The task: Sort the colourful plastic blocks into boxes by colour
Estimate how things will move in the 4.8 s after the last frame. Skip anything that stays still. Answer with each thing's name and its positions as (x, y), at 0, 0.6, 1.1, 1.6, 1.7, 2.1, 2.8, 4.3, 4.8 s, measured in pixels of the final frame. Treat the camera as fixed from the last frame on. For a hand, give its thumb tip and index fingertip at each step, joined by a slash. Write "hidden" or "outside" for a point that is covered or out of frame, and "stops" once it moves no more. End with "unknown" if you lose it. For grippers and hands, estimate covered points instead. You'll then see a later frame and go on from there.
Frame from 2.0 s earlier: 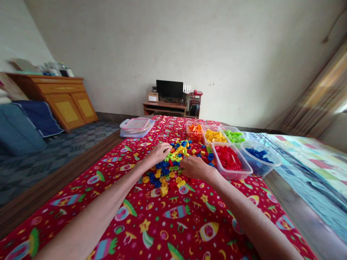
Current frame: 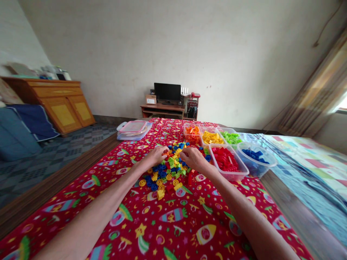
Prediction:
left hand: (165, 155)/(168, 154) (166, 148)/(165, 147) (166, 151)/(168, 153) (168, 156)/(168, 158) (167, 155)/(167, 159) (169, 150)/(168, 152) (179, 150)/(176, 154) (169, 145)/(170, 138) (165, 150)/(166, 147)
right hand: (182, 154)/(184, 161) (182, 154)/(185, 161) (181, 154)/(184, 161) (180, 155)/(182, 162) (181, 155)/(182, 162) (181, 155)/(184, 162) (182, 151)/(181, 153) (185, 149)/(186, 152) (178, 159)/(179, 159)

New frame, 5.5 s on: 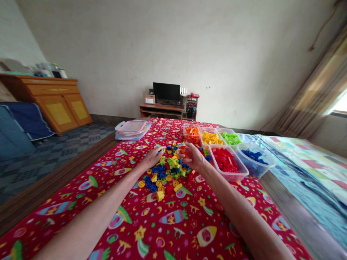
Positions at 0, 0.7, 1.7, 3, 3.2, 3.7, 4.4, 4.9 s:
right hand: (183, 142)/(181, 148) (184, 153)/(181, 147) (166, 163)/(170, 169) stops

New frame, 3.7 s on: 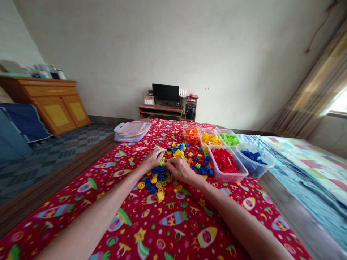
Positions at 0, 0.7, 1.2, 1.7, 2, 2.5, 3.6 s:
right hand: (166, 164)/(170, 171) (166, 164)/(170, 171) (166, 164)/(169, 171) (166, 165)/(171, 171) (166, 165)/(171, 171) (165, 165)/(169, 171) (172, 154)/(177, 161)

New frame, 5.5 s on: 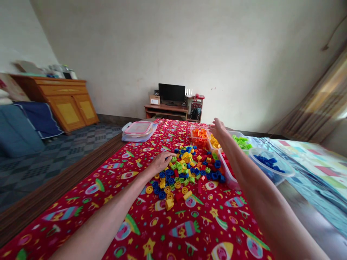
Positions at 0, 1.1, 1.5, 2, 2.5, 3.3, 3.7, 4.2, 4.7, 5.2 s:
left hand: (172, 157)/(177, 157) (172, 158)/(177, 157) (173, 157)/(177, 157) (171, 158)/(175, 157) (173, 166)/(172, 166) (178, 160)/(174, 160) (187, 159)/(183, 154) (170, 158)/(167, 160) (170, 155)/(168, 156) (181, 154)/(181, 147)
right hand: (213, 119)/(210, 120) (200, 162)/(196, 163) (195, 158)/(190, 158) (192, 172)/(187, 167) (197, 162)/(192, 159) (195, 160)/(190, 154) (190, 162)/(186, 155) (191, 152)/(196, 161) (196, 158)/(192, 156) (192, 158)/(187, 154)

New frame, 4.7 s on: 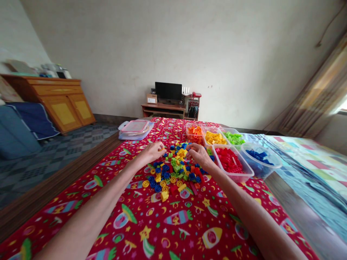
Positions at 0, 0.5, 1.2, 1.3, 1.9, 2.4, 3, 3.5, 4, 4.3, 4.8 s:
small yellow block: hidden hidden (184, 154) (185, 154) (192, 145) (209, 134) hidden hidden hidden hidden hidden
left hand: (165, 151)/(163, 152) (175, 150)/(176, 144) (170, 142)/(171, 140) (165, 144)/(166, 140) (162, 152)/(165, 152) stops
right hand: (190, 153)/(186, 151) (186, 153)/(182, 150) (181, 157)/(180, 154) (182, 157)/(181, 154) (187, 145)/(188, 149) (208, 135)/(210, 139) (213, 123)/(214, 126) (225, 133)/(221, 131) (221, 138)/(220, 138) stops

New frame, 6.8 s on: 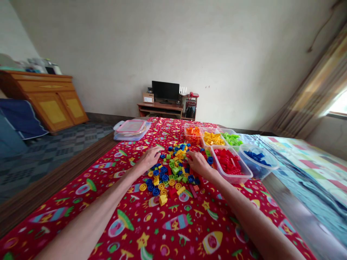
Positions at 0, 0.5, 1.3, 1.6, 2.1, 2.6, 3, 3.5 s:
left hand: (160, 153)/(165, 151) (168, 158)/(175, 157) (163, 161)/(164, 161) (165, 162)/(169, 159) (166, 157)/(171, 154) (169, 160)/(171, 161) (173, 154)/(173, 154) (182, 154)/(180, 151)
right hand: (190, 158)/(186, 154) (193, 151)/(192, 157) (196, 168)/(194, 166) (194, 173)/(191, 173) (192, 156)/(188, 161) (185, 152)/(194, 158) (183, 158)/(184, 153) (186, 153)/(188, 155)

